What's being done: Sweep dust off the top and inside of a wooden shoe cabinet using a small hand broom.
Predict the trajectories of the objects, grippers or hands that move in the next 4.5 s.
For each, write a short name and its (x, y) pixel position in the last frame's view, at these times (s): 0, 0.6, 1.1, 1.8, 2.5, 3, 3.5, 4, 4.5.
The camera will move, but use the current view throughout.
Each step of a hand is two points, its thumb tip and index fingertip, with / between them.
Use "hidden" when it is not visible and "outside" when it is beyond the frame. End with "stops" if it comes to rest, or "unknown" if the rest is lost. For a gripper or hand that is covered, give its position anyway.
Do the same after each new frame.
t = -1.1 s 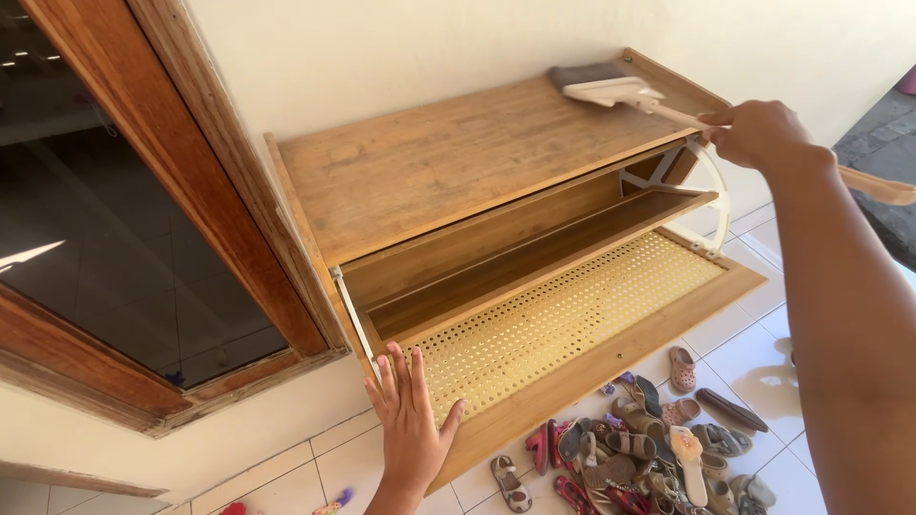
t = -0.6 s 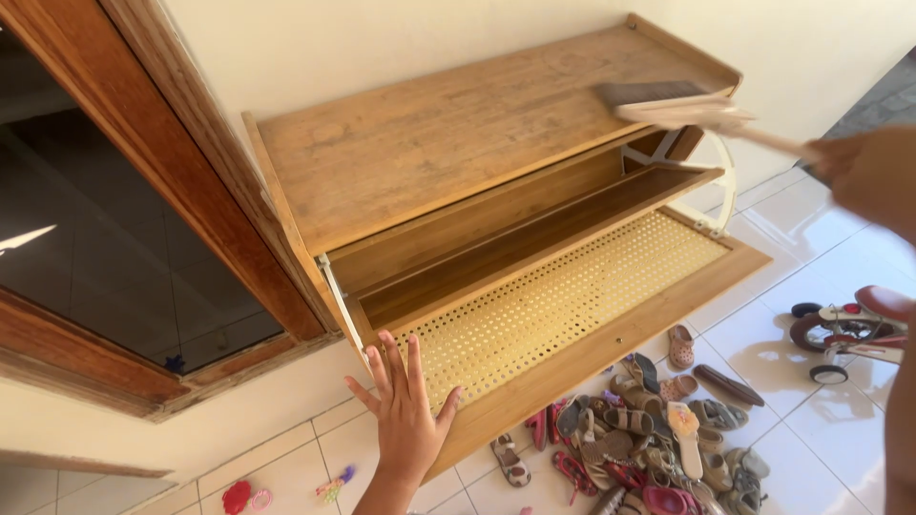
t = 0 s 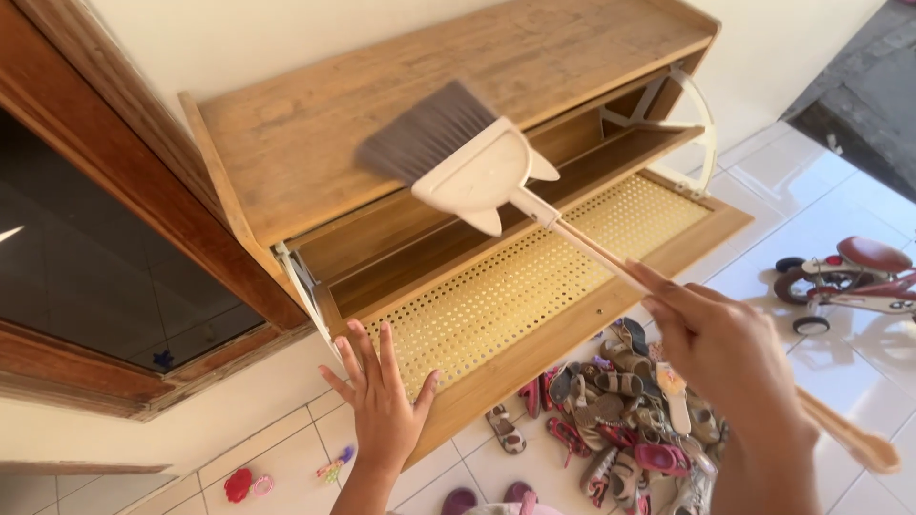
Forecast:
small beige hand broom: (590, 248) (653, 264) (599, 215) (567, 217) (441, 274) (570, 217) (608, 188) (637, 183) (672, 151)
right hand: (661, 298)/(648, 267) (754, 313)/(734, 277) (629, 238)/(608, 220) (590, 234)/(582, 232) (496, 300)/(465, 261) (600, 233)/(587, 211) (649, 204)/(639, 199) (673, 195)/(656, 184) (694, 169)/(681, 160)

